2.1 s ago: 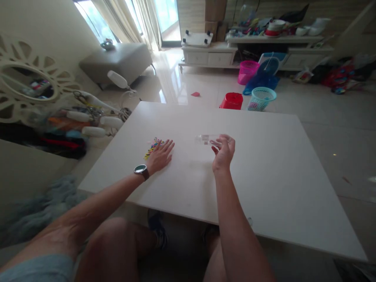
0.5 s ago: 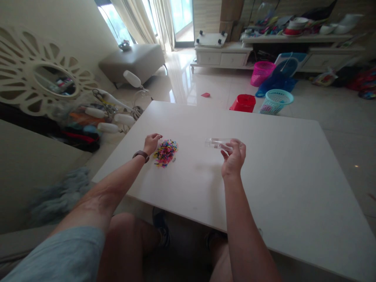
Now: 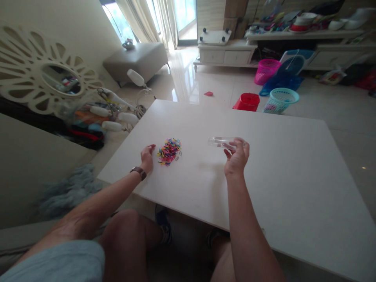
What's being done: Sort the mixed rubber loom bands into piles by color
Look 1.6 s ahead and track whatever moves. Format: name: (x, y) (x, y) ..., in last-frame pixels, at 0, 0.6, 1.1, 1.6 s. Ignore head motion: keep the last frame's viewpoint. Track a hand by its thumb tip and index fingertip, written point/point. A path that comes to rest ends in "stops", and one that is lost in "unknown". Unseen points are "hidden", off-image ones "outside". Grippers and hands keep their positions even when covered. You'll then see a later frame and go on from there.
clear plastic bottle: (223, 143) (228, 134) (239, 141) (338, 178)
left hand: (151, 146)/(155, 145) (178, 159)/(181, 152) (202, 171)/(206, 170) (200, 165)/(205, 166)
right hand: (235, 139)/(237, 139) (233, 137)/(241, 142) (240, 141)/(237, 144) (311, 170)/(329, 176)

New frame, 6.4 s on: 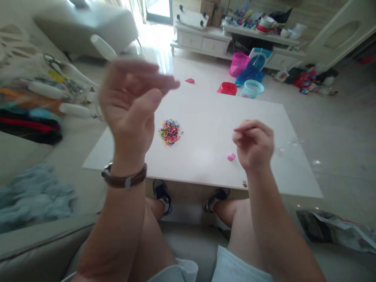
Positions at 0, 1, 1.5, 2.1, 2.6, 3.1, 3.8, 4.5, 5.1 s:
pink bottle cap: (231, 157) (248, 161) (253, 160) (282, 168) stops
right hand: (247, 128)/(239, 133) (253, 162)/(251, 161) (252, 162)/(253, 161) (250, 154)/(252, 150) (199, 159)/(198, 156) (199, 159)/(198, 158) (198, 160)/(198, 159) stops

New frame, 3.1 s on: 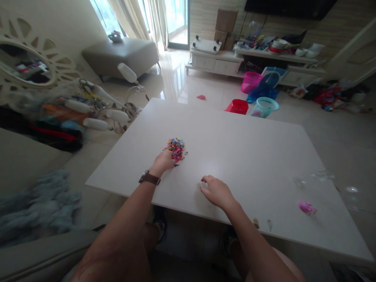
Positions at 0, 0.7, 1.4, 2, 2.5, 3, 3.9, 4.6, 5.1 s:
yellow loom band: hidden hidden hidden hidden hidden (204, 162) (229, 157) (237, 161) (239, 159)
left hand: (175, 161)/(175, 161) (169, 153)/(169, 152) (169, 151)/(169, 152) (168, 152)/(169, 152) (185, 154)/(186, 155) (201, 161)/(205, 162) (201, 160)/(202, 160) (202, 162)/(203, 163) (205, 161)/(204, 163)
right hand: (202, 185)/(202, 183) (202, 187)/(201, 184) (202, 189)/(200, 186) (201, 190)/(200, 186) (203, 178)/(201, 177) (205, 166)/(202, 163) (226, 162)/(229, 156) (234, 163)/(237, 160) (211, 165)/(208, 162)

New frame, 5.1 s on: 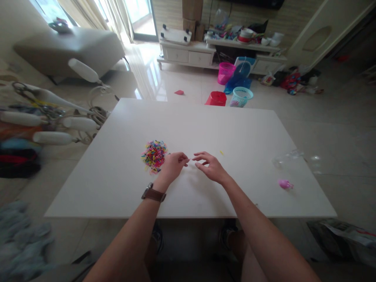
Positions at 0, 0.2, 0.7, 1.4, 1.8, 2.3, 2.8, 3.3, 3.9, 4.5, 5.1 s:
pink loom band: hidden hidden (187, 160) (186, 160) (188, 160) (189, 162) (189, 163) (202, 154) (201, 150) stops
left hand: (189, 160)/(189, 163) (189, 160)/(189, 163) (186, 161)/(187, 164) (186, 161)/(185, 164) (188, 161)/(188, 164) (188, 161)/(190, 165) (189, 161)/(189, 165) (184, 163)/(187, 163) (168, 160)/(169, 165) (164, 161)/(161, 161) (164, 151)/(166, 150)
right hand: (196, 164)/(192, 161) (193, 167)/(188, 164) (220, 158)/(220, 154) (220, 160)/(221, 154) (203, 160)/(200, 158) (193, 170)/(187, 166) (192, 171)/(185, 166) (201, 160)/(200, 154) (203, 163)/(201, 159) (205, 166)/(203, 163) (202, 167)/(200, 164)

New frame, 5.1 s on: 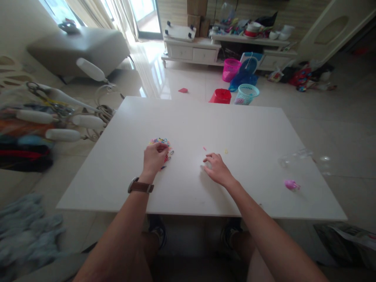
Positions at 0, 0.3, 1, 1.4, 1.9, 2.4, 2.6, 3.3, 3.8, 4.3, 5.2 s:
yellow loom band: (226, 152) (226, 152) (226, 152) (226, 152) (226, 152) (226, 152) (226, 152) (225, 152) (200, 154) (198, 155) (190, 157)
pink loom band: (204, 148) (204, 148) (204, 148) (204, 148) (204, 148) (202, 149) (190, 159) (189, 162) (192, 163) (191, 166) (192, 172)
pink loom band: (167, 147) (184, 152) (200, 154) (204, 150) (205, 151) (202, 151) (190, 162) (189, 169) (190, 169) (191, 169) (192, 174)
left hand: (168, 149)/(169, 148) (182, 153)/(182, 153) (186, 156)/(188, 153) (185, 156)/(187, 154) (169, 155)/(168, 154) (170, 154)/(169, 153) (169, 154)/(169, 154) (171, 154)/(171, 154) (183, 171)/(194, 168) (183, 170)/(193, 169) (187, 173)/(190, 176)
right hand: (205, 166)/(203, 163) (200, 165)/(195, 162) (201, 163)/(197, 153) (204, 160)/(202, 149) (206, 161)/(205, 153) (201, 159)/(199, 150) (193, 169)/(189, 160) (219, 161)/(224, 154) (203, 166)/(200, 155) (201, 167)/(198, 157) (196, 169)/(191, 159)

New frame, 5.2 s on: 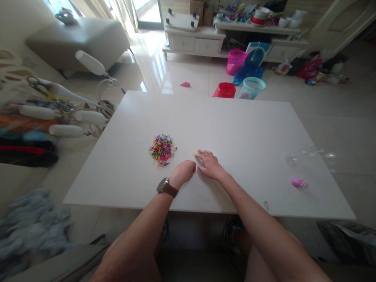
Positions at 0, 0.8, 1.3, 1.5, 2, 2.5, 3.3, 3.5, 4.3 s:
black loom band: (176, 149) (176, 149) (176, 149) (176, 149) (179, 148) (189, 176) (190, 180) stops
left hand: (191, 170)/(194, 173) (186, 164)/(187, 160) (180, 160)/(179, 158) (180, 160)/(178, 159) (182, 155)/(180, 154) (186, 178)/(187, 177) (188, 172)/(188, 173) (182, 159)/(175, 153) (190, 164)/(175, 154)
right hand: (199, 165)/(194, 155) (198, 167)/(193, 156) (204, 169)/(200, 159) (207, 171)/(202, 163) (200, 182)/(191, 173) (197, 179)/(189, 172) (201, 171)/(196, 169) (202, 171)/(197, 169) (193, 170)/(191, 168)

